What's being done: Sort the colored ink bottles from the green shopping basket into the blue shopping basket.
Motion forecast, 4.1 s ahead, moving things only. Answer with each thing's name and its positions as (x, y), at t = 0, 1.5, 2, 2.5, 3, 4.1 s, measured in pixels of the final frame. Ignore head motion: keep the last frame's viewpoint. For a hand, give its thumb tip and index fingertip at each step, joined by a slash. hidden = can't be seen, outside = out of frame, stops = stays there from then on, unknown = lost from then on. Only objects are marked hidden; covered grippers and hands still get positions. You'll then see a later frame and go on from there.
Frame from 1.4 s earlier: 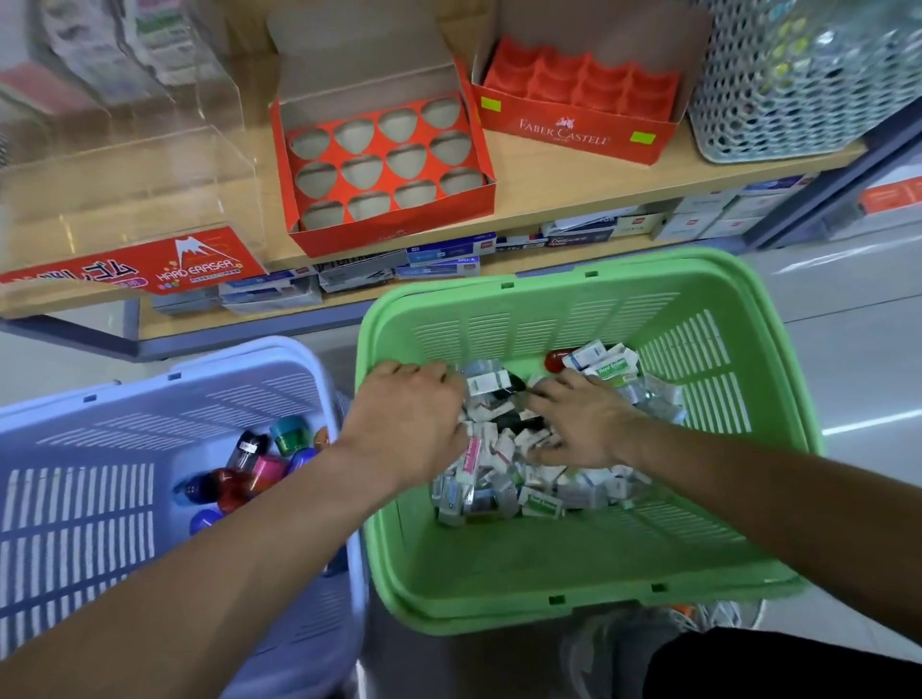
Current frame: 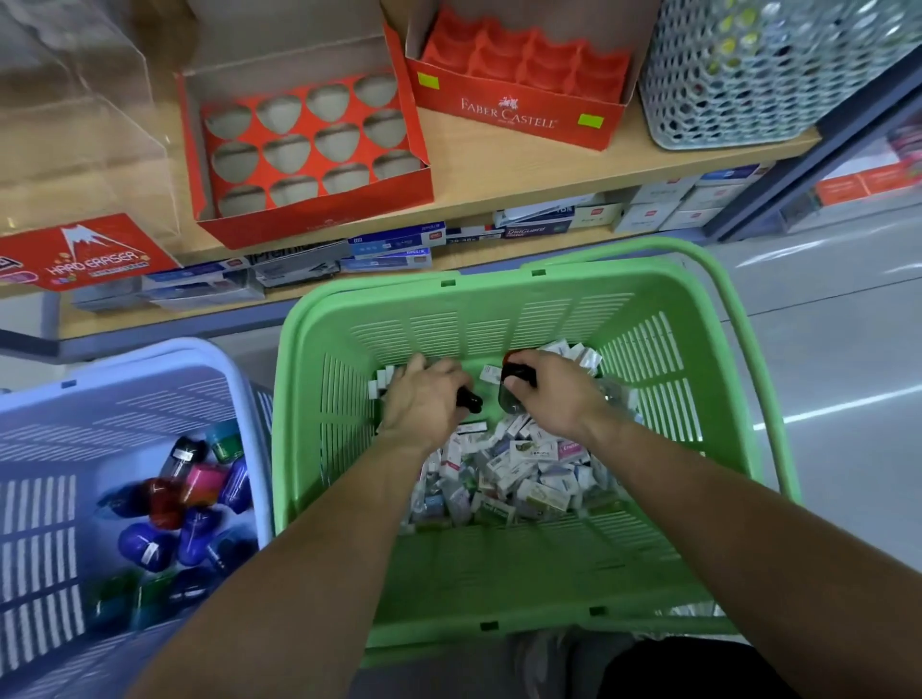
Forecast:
red ink bottle: (514, 359) (514, 359) (500, 381) (463, 390) (146, 500) (242, 493)
black ink bottle: (468, 399) (480, 374) (478, 384) (450, 378) (162, 492) (231, 542)
left hand: (473, 405)/(473, 381) (504, 385)/(485, 358) (513, 403)/(490, 361) (494, 441)/(468, 380) (121, 612)/(94, 504) (520, 408)/(530, 375)
right hand: (505, 375)/(506, 364) (529, 380)/(545, 352) (531, 382)/(510, 373) (519, 398)/(508, 380) (318, 525)/(314, 516) (554, 390)/(561, 377)

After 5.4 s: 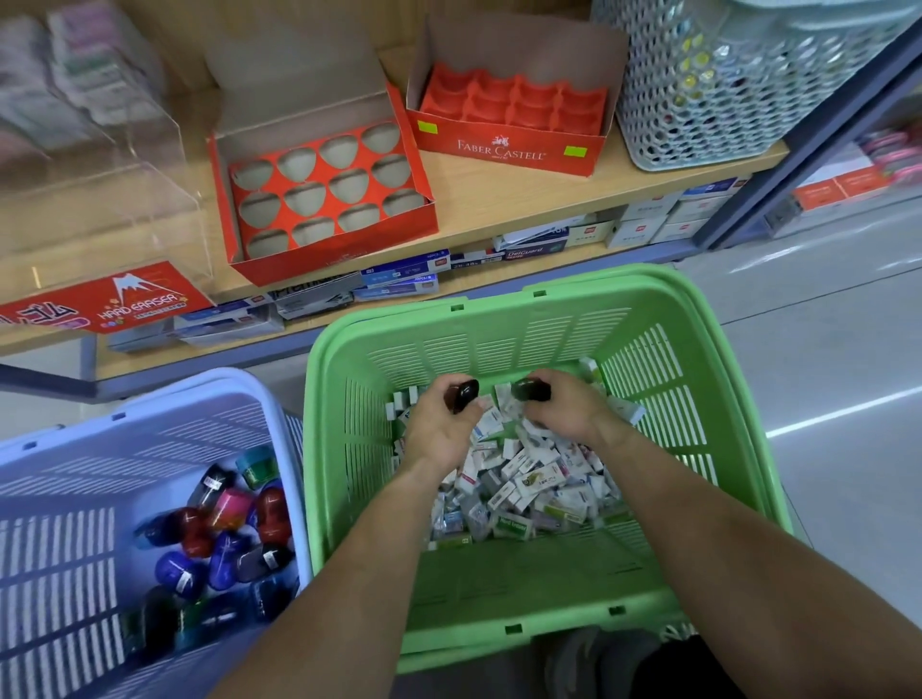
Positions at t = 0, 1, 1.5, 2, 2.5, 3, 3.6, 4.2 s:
black ink bottle: (461, 395) (453, 416) (445, 411) (455, 415) (461, 421) (432, 406) (79, 602) hidden
black ink bottle: (530, 389) (479, 443) (470, 436) (469, 438) (466, 441) (463, 445) (96, 681) hidden
dark gray ink bottle: hidden hidden hidden hidden (581, 434) (483, 380) (201, 618) hidden
left hand: (485, 395)/(474, 379) (485, 421)/(466, 400) (475, 411)/(456, 390) (484, 420)/(468, 397) (491, 426)/(473, 402) (477, 424)/(458, 382) (114, 659)/(89, 539) (482, 492)/(475, 461)
right hand: (522, 405)/(517, 387) (512, 474)/(533, 406) (545, 450)/(577, 395) (568, 442)/(610, 416) (571, 444)/(586, 422) (495, 392)/(470, 362) (185, 597)/(176, 545) (587, 457)/(577, 447)

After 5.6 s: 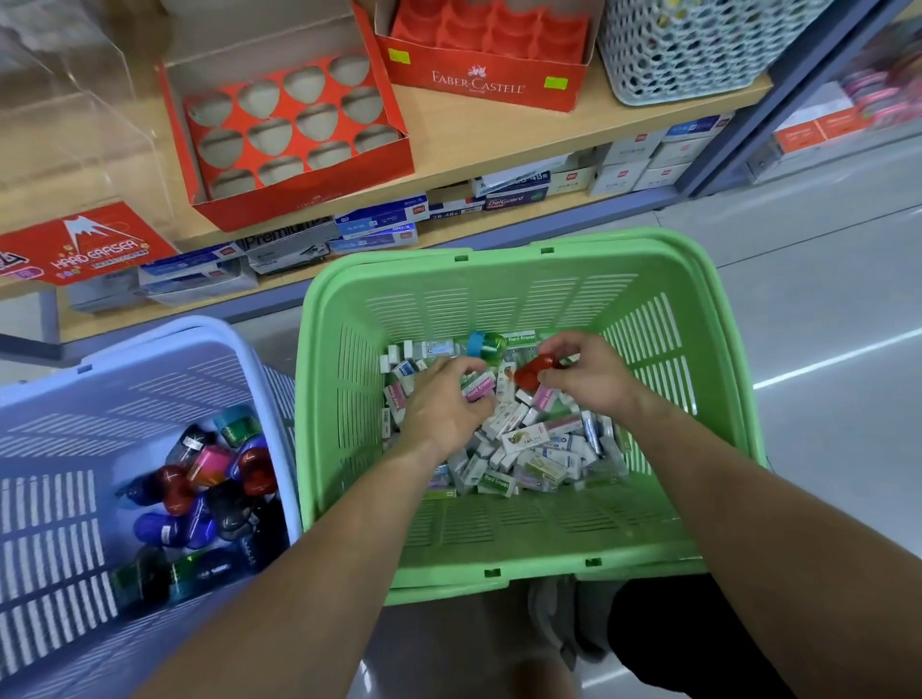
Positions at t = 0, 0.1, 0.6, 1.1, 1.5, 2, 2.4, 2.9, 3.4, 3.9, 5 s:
green shopping basket: (526, 415) (526, 415) (526, 415) (526, 415) (526, 415) (526, 415) (500, 397) (472, 364) (467, 357) (465, 366) (475, 377)
red ink bottle: (534, 373) (520, 368) (450, 378) (456, 340) (219, 405) (225, 483) (229, 536) hidden hidden hidden hidden
left hand: (499, 396)/(486, 358) (515, 393)/(494, 346) (465, 391)/(453, 369) (472, 359)/(457, 323) (220, 445)/(205, 412) (427, 414)/(420, 379) (556, 485)/(573, 424) (502, 376)/(502, 341) (587, 434)/(583, 396) (556, 427)/(559, 399) (340, 411)/(338, 365)
right hand: (543, 380)/(538, 356) (535, 374)/(525, 347) (532, 444)/(548, 376) (477, 397)/(467, 369) (399, 410)/(396, 380) (574, 382)/(578, 329) (717, 404)/(724, 366) (685, 332)/(676, 315) (685, 335)/(676, 313) (682, 334)/(675, 312) (620, 361)/(637, 295)

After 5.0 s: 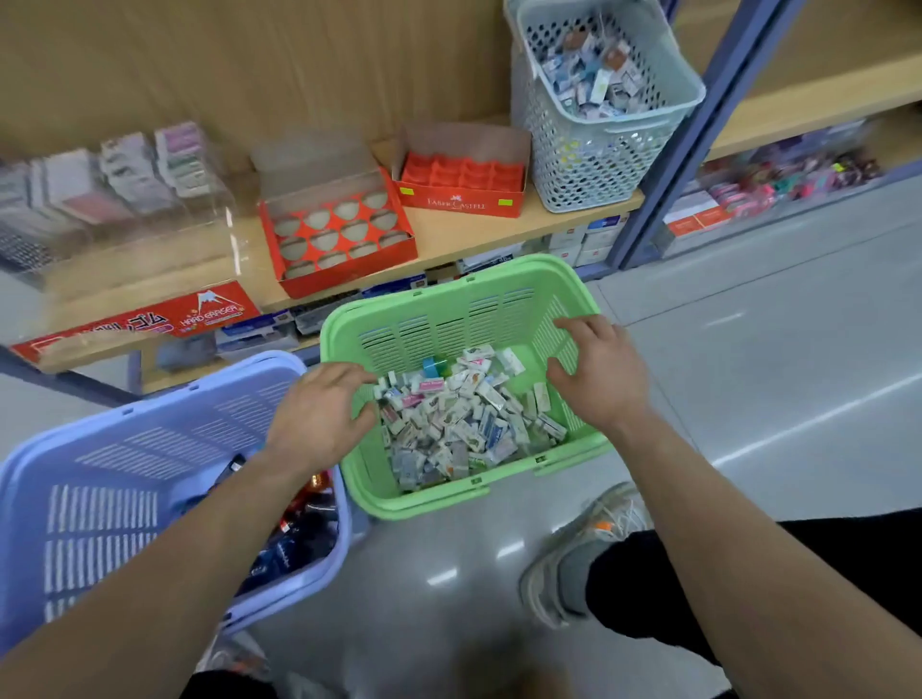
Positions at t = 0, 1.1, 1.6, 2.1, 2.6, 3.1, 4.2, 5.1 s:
green ink bottle with blue cap: (434, 369) (414, 380) (376, 385) (383, 384) (382, 386) (382, 388) (384, 386) (373, 371)
left hand: (374, 405)/(370, 378) (394, 395)/(376, 349) (395, 392)/(381, 362) (400, 384)/(383, 365) (400, 388)/(387, 364) (402, 392)/(387, 368) (398, 392)/(385, 364) (382, 371)/(367, 342)
right hand: (553, 360)/(561, 320) (416, 382)/(418, 361) (434, 446)/(409, 415) (499, 421)/(484, 397) (455, 469)/(416, 444) (477, 406)/(459, 382) (480, 454)/(478, 440) (420, 421)/(407, 384)

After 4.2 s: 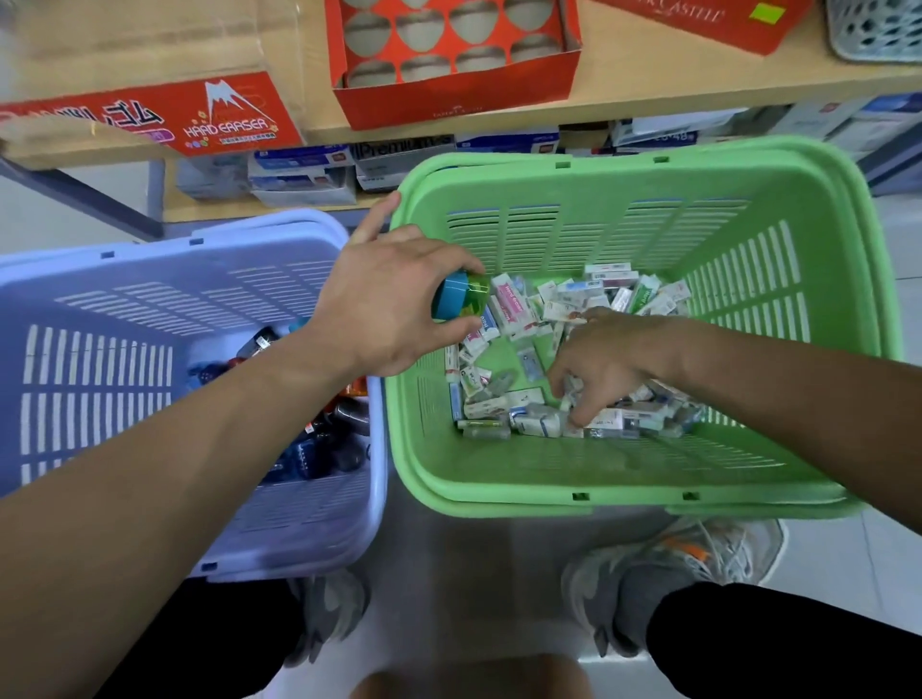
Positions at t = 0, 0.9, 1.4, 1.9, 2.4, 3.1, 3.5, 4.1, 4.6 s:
green ink bottle with blue cap: (461, 295) (450, 271) (421, 267) (305, 318) (304, 337) stops
left hand: (486, 322)/(474, 270) (471, 287)/(456, 231) (449, 273)/(427, 218) (301, 346)/(283, 297) (503, 309)/(506, 292) (631, 400)/(589, 301) (612, 395)/(599, 335) (519, 344)/(525, 299) (599, 446)/(629, 390)
right hand: (568, 423)/(565, 396) (496, 352)/(488, 296) (491, 400)/(475, 335) (491, 373)/(494, 326) (623, 341)/(638, 287) (623, 387)/(663, 295) (627, 393)/(661, 308) (563, 434)/(530, 360) (755, 338)/(767, 287)

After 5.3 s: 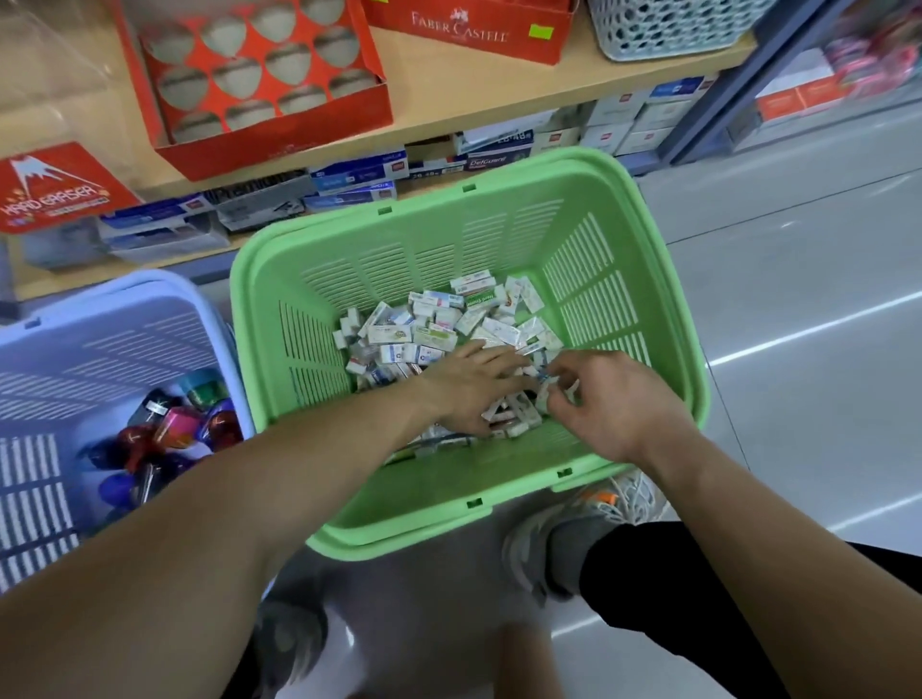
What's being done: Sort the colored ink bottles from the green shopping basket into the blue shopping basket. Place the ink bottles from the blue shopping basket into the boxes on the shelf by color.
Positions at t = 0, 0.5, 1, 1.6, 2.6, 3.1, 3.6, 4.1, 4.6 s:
green ink bottle with blue cap: (203, 389) (203, 389) (203, 389) (203, 389) (173, 394) outside outside (161, 124) (173, 29)
orange ink bottle with pink cap: (177, 428) (177, 428) (177, 428) (177, 428) (134, 437) outside outside outside outside
black ink bottle: (153, 409) (153, 409) (153, 409) (153, 409) (126, 412) outside outside outside outside
left hand: (488, 434)/(532, 378) (468, 379)/(479, 359) (449, 366)/(452, 334) (52, 525)/(25, 499) (146, 426)/(137, 405) outside outside outside outside
right hand: (545, 383)/(543, 368) (545, 390)/(543, 380) (525, 388)/(530, 356) (99, 476)/(127, 423) (155, 420)/(155, 382) outside outside (119, 167)/(68, 79) (121, 23)/(131, 1)

